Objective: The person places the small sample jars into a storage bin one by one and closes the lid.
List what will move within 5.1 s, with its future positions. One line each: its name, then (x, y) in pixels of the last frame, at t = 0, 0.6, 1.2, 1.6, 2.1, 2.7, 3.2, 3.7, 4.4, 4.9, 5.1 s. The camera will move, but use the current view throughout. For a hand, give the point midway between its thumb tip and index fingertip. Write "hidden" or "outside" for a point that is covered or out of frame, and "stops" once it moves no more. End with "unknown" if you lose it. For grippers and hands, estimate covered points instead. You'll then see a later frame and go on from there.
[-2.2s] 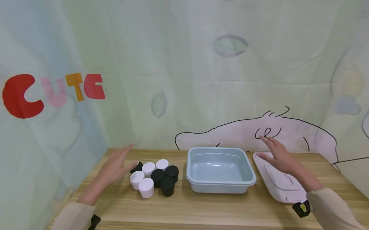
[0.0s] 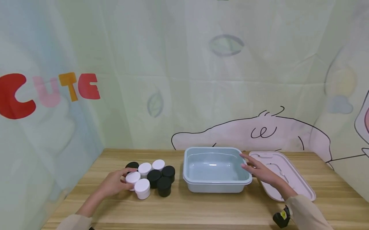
small white jar: (133, 180) (131, 175) (144, 164) (165, 156) (189, 153) (212, 161) (227, 171) (233, 173) stops
left hand: (131, 177) (129, 173) (141, 161) (161, 155) (185, 152) (208, 160) (221, 169) (227, 172) (226, 173) (211, 162) (202, 159)

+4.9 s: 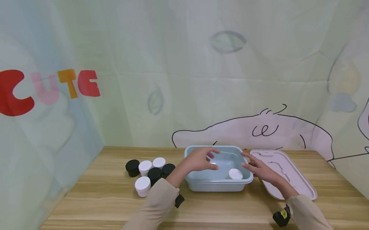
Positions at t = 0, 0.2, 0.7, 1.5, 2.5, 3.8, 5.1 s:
small white jar: (143, 187) (143, 187) (143, 187) (143, 187) (142, 186) (155, 167) (210, 158)
left hand: (212, 160) (202, 158) (177, 158) (147, 168) (139, 181) (152, 163) (206, 157)

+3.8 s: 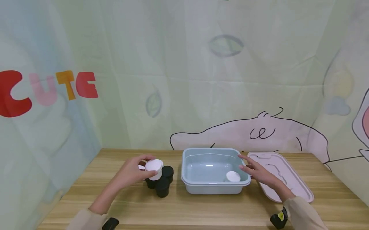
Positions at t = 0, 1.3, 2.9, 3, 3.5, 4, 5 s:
small white jar: (154, 169) (208, 160) (220, 177) stops
left hand: (151, 165) (204, 159) (213, 175) (213, 175) (206, 168) (182, 157) (135, 153)

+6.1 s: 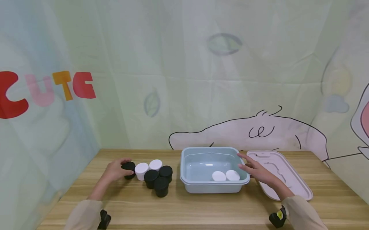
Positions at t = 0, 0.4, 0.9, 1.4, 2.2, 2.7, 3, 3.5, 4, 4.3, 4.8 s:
small black jar: (129, 169) (126, 164) (132, 154) (151, 149) (190, 149) (211, 155) (218, 158) (223, 163) (223, 167) stops
left hand: (126, 165) (124, 159) (129, 149) (147, 143) (187, 144) (207, 150) (214, 154) (218, 160) (217, 165) (214, 162) (197, 151)

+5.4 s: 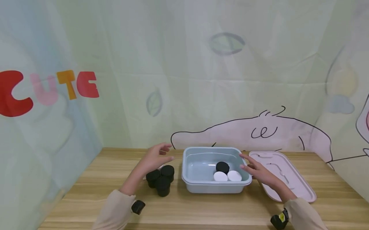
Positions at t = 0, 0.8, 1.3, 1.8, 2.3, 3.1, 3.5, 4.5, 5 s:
small white jar: (144, 170) (144, 170) (143, 169) (144, 169) (139, 164) (170, 149) (191, 147) (210, 163) (214, 167)
left hand: (166, 150) (139, 161) (138, 166) (140, 167) (136, 161) (166, 146) (186, 145) (204, 161) (206, 165)

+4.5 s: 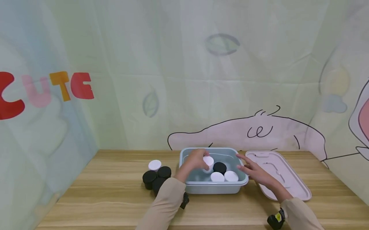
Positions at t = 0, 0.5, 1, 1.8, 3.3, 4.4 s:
small black jar: (220, 168) (223, 168) (228, 167) stops
small white jar: (208, 164) (211, 168) (215, 169) stops
left hand: (201, 162) (203, 166) (207, 165) (190, 158) (144, 173) (144, 174)

